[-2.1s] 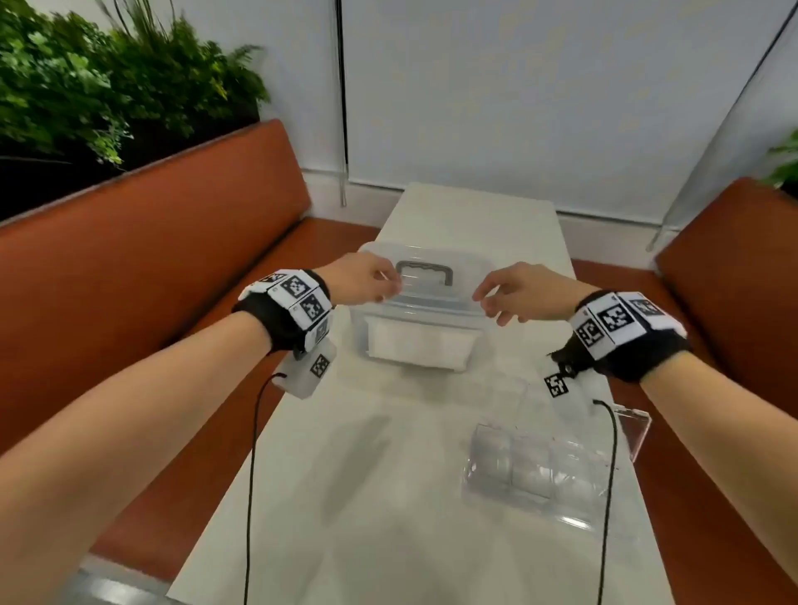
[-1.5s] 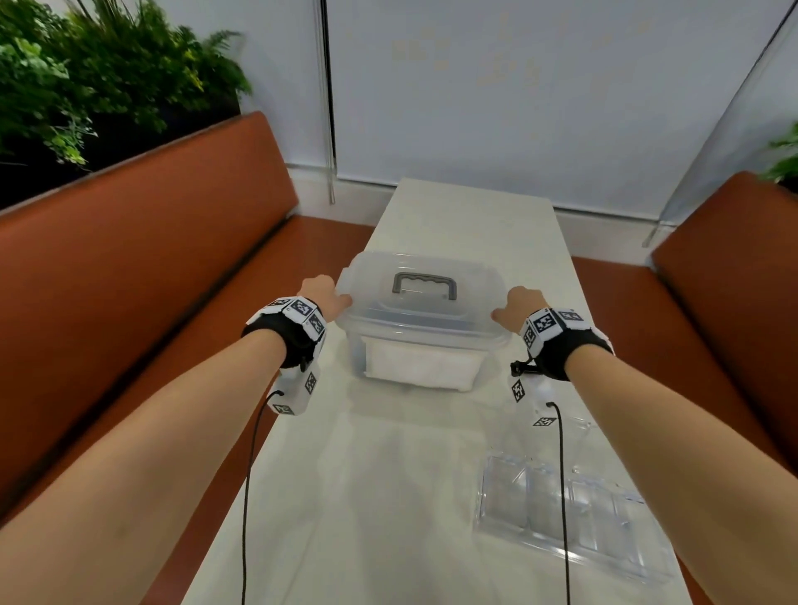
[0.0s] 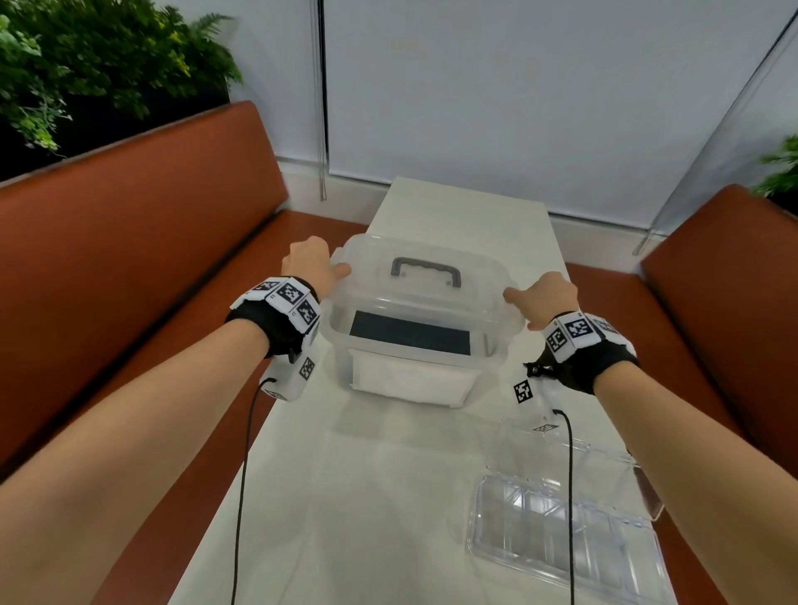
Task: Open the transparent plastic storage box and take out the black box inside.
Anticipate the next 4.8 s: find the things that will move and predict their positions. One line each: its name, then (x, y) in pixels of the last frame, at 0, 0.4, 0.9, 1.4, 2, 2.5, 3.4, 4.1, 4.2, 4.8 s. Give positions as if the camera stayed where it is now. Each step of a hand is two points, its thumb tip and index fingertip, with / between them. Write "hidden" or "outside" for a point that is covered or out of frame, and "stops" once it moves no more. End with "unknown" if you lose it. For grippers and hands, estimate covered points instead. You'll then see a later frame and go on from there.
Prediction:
clear plastic lid with grey handle: (425, 279) (503, 234) (662, 284) (587, 358) (570, 387) stops
black cardboard box with hinged lid: (410, 339) (410, 339) (410, 339) (410, 339) (410, 339) (410, 339) (408, 334) (410, 329) (411, 325) (417, 297)
left hand: (347, 265)/(326, 270) (396, 224)/(388, 215) (517, 356)/(490, 347) (508, 358)/(487, 361) (509, 357)/(487, 362) (457, 335)/(450, 320) (337, 307)/(328, 304) (338, 308)/(330, 306) (338, 307)/(330, 306) (340, 301)/(321, 294)
right hand: (505, 293)/(525, 305) (607, 257)/(599, 258) (707, 307)/(706, 302) (646, 384)/(647, 384) (647, 445)/(640, 444) (554, 290)/(541, 289) (450, 340)/(474, 351) (453, 314)/(464, 314) (451, 309)/(463, 307) (426, 267)/(451, 271)

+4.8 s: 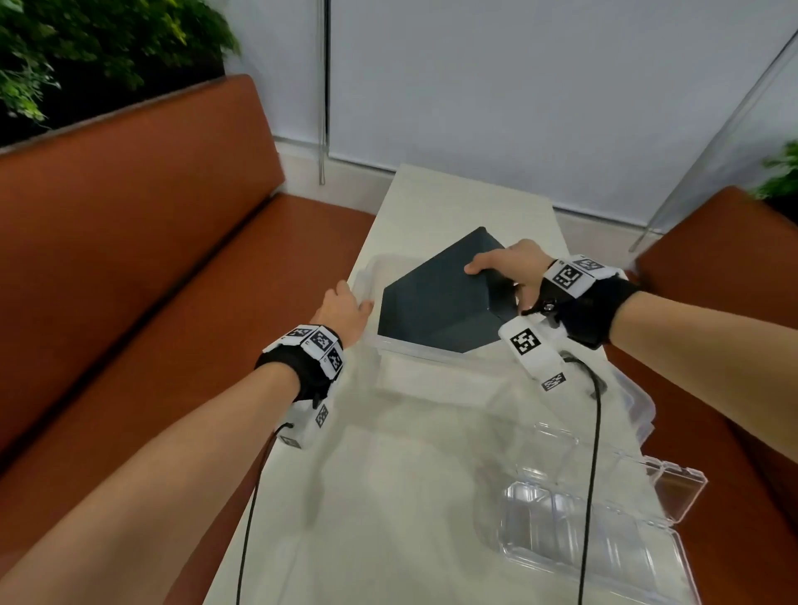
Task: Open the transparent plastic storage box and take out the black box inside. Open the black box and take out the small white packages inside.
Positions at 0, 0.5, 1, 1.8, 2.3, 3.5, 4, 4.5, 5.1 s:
black cardboard box with hinged lid: (449, 297) (490, 315) (384, 501) (386, 532) (400, 506) (406, 460) stops
left hand: (368, 299)/(345, 290) (383, 295)/(394, 308) (311, 485)/(313, 482) (322, 524)/(305, 514) (358, 384)/(334, 406) (311, 524)/(316, 491) (311, 548)/(314, 510) (310, 540)/(314, 507) (310, 536)/(309, 507)
right hand: (463, 268)/(487, 271) (580, 295)/(564, 285) (454, 499)/(473, 481) (455, 561)/(456, 571) (493, 433)/(505, 408) (378, 528)/(397, 511) (392, 513)/(399, 506) (371, 518)/(385, 504) (423, 488)/(429, 507)

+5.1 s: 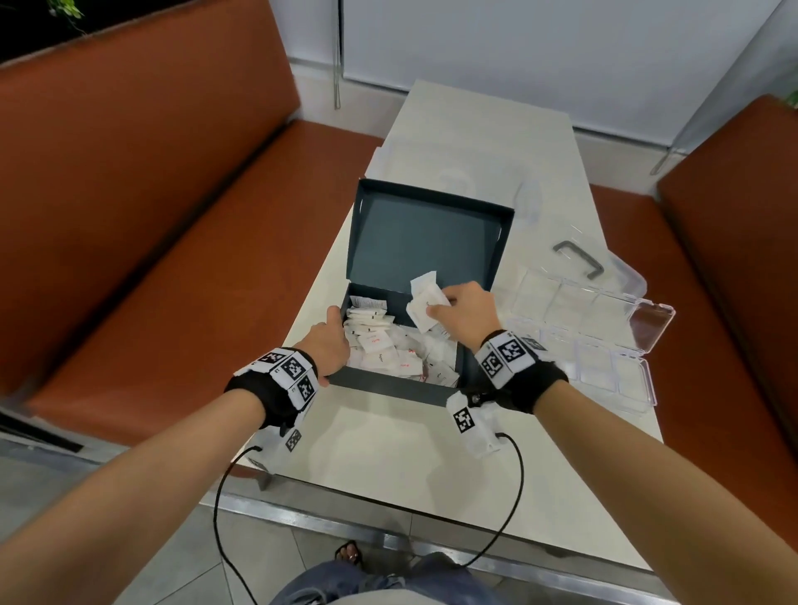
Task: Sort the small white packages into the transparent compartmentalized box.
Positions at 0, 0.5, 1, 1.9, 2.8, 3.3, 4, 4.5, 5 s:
white sugar packet: (428, 306) (451, 265) (510, 278) (524, 347) (521, 352) (526, 353) (536, 355) stops
white sugar packet: (424, 283) (438, 236) (476, 252) (462, 285) (459, 284) (458, 284) (489, 252) (497, 268) (526, 271)
white Stevia packets with green logo: hidden (460, 296) (523, 298) (500, 317) (496, 317) (495, 316) (527, 282) (591, 272) (568, 283)
left hand: (341, 349)/(339, 332) (423, 222)/(462, 250) (508, 278)/(513, 266) (489, 297)/(494, 301) (485, 295)/(490, 299) (484, 296)/(489, 300) (511, 260)/(523, 272) (516, 286)/(529, 283) (558, 289)/(564, 290)
right hand: (431, 307)/(436, 320) (450, 270)/(437, 265) (527, 280)/(529, 282) (536, 333)/(532, 325) (533, 333)/(517, 337) (518, 351)/(515, 341) (528, 293)/(526, 282) (587, 289)/(604, 289) (575, 313)/(569, 309)

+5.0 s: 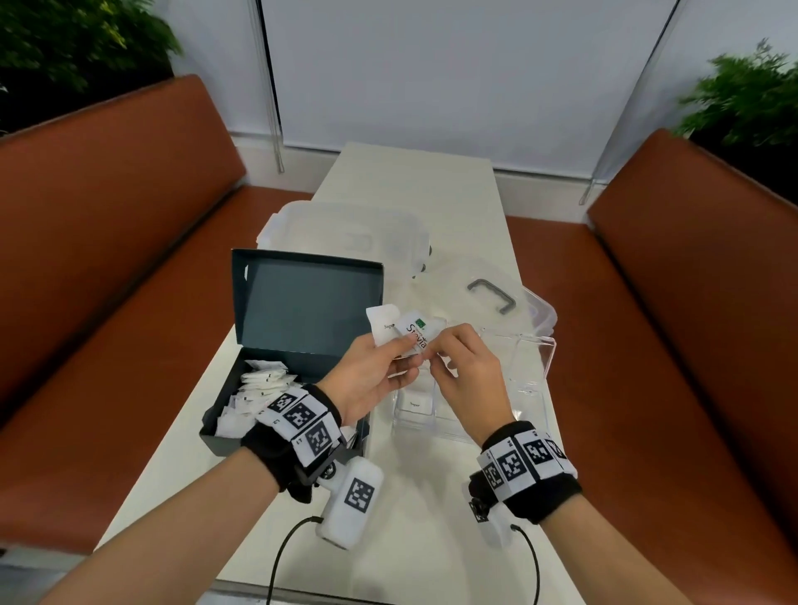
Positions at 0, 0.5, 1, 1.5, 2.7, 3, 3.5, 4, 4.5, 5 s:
white sugar packet: (383, 323) (379, 325) (383, 325) (403, 334) (378, 343) (374, 343) (384, 352) (419, 347) (413, 387) (409, 403)
white Stevia packets with green logo: (416, 332) (421, 334) (424, 346) (432, 367) (445, 411) stops
left hand: (415, 337)/(422, 337) (403, 346)/(409, 343) (405, 334)/(416, 338) (421, 349)/(426, 358) (394, 353)/(404, 364) (393, 355)/(402, 365) (396, 367)/(409, 369) (415, 361)/(420, 358) (371, 383)/(380, 383) (369, 435)/(375, 415)
right hand: (437, 358)/(428, 355) (437, 324)/(444, 319) (429, 340)/(429, 330) (436, 353)/(433, 347) (460, 403)/(448, 389) (452, 398)/(448, 384) (448, 361)/(441, 363) (428, 330)/(423, 326) (429, 369)/(421, 364) (426, 382)/(416, 376)

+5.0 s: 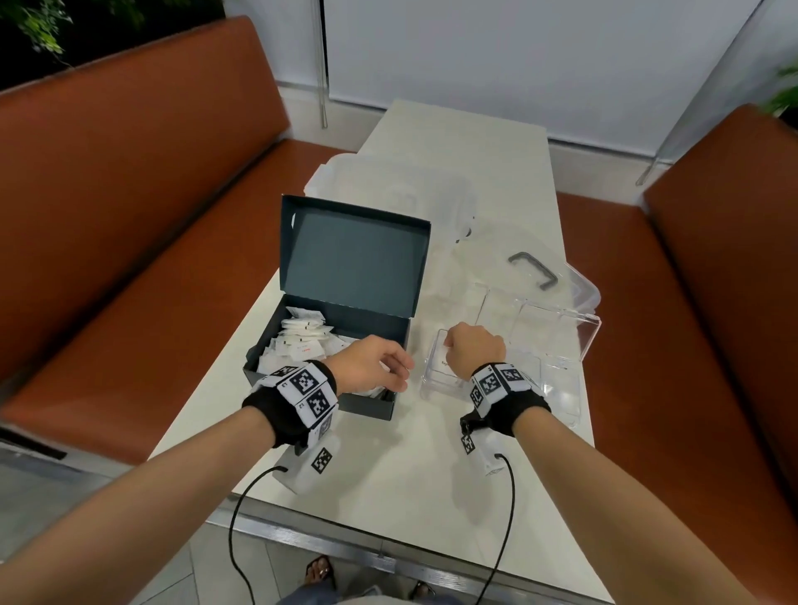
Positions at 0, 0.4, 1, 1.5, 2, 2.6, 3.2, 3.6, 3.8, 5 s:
white sugar packet: hidden hidden hidden hidden hidden hidden (312, 288) (329, 286) (348, 280) (450, 357)
white packets with red print: hidden hidden hidden hidden hidden (331, 347) (314, 308) (333, 308) (346, 305) (382, 294)
left hand: (403, 389)/(409, 371) (400, 394)/(410, 372) (385, 368)/(394, 360) (315, 350)/(325, 337) (351, 383)/(346, 356) (321, 349)/(333, 335) (312, 290)/(322, 275) (326, 284)/(334, 273) (359, 286)/(365, 280) (394, 307)/(408, 297)
right hand: (460, 347)/(450, 340) (452, 351)/(448, 345) (453, 352)/(451, 346) (346, 344)/(341, 346) (353, 379)/(358, 371) (358, 362)/(354, 359) (349, 319)/(346, 308) (345, 309)/(342, 302) (351, 306)/(353, 299) (455, 347)/(459, 344)

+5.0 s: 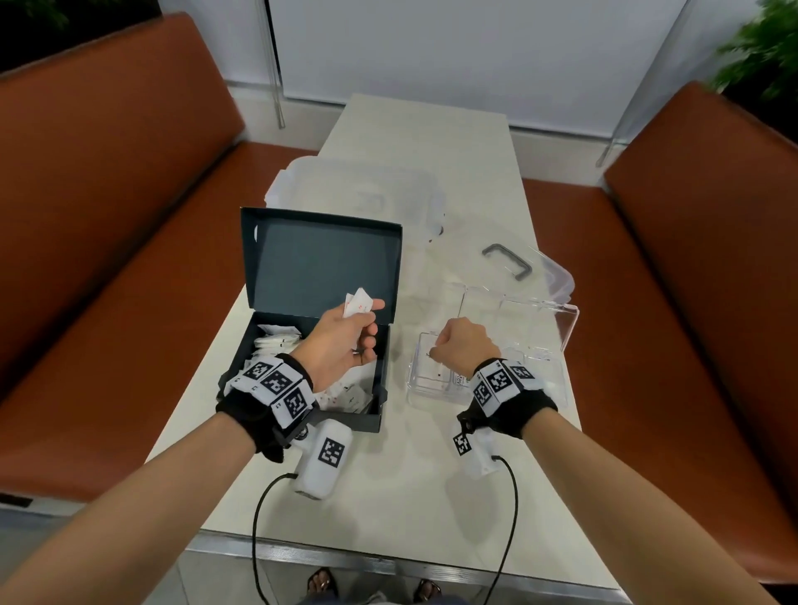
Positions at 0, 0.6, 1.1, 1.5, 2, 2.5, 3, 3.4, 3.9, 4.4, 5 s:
white packets with red print: (358, 304) (355, 310) (359, 324) (380, 324) (400, 328) (403, 329) (401, 328) (398, 340) (419, 348) (475, 344) (503, 335)
left hand: (371, 317)/(386, 305) (368, 322)/(381, 310) (355, 290)/(388, 311) (384, 322)/(409, 317) (409, 336)/(421, 326) (402, 328)/(412, 329) (406, 326)/(421, 330) (373, 294)/(421, 335) (427, 302)/(453, 352) (468, 346)/(473, 331) (497, 337)/(500, 326)
right hand: (438, 350)/(441, 346) (438, 351)/(427, 346) (443, 354)/(434, 358) (419, 305)/(413, 300) (414, 338)/(420, 313) (424, 330)/(428, 314) (421, 319)/(423, 309) (416, 329)/(417, 321) (428, 332)/(425, 328) (490, 331)/(481, 319) (515, 335)/(514, 325)

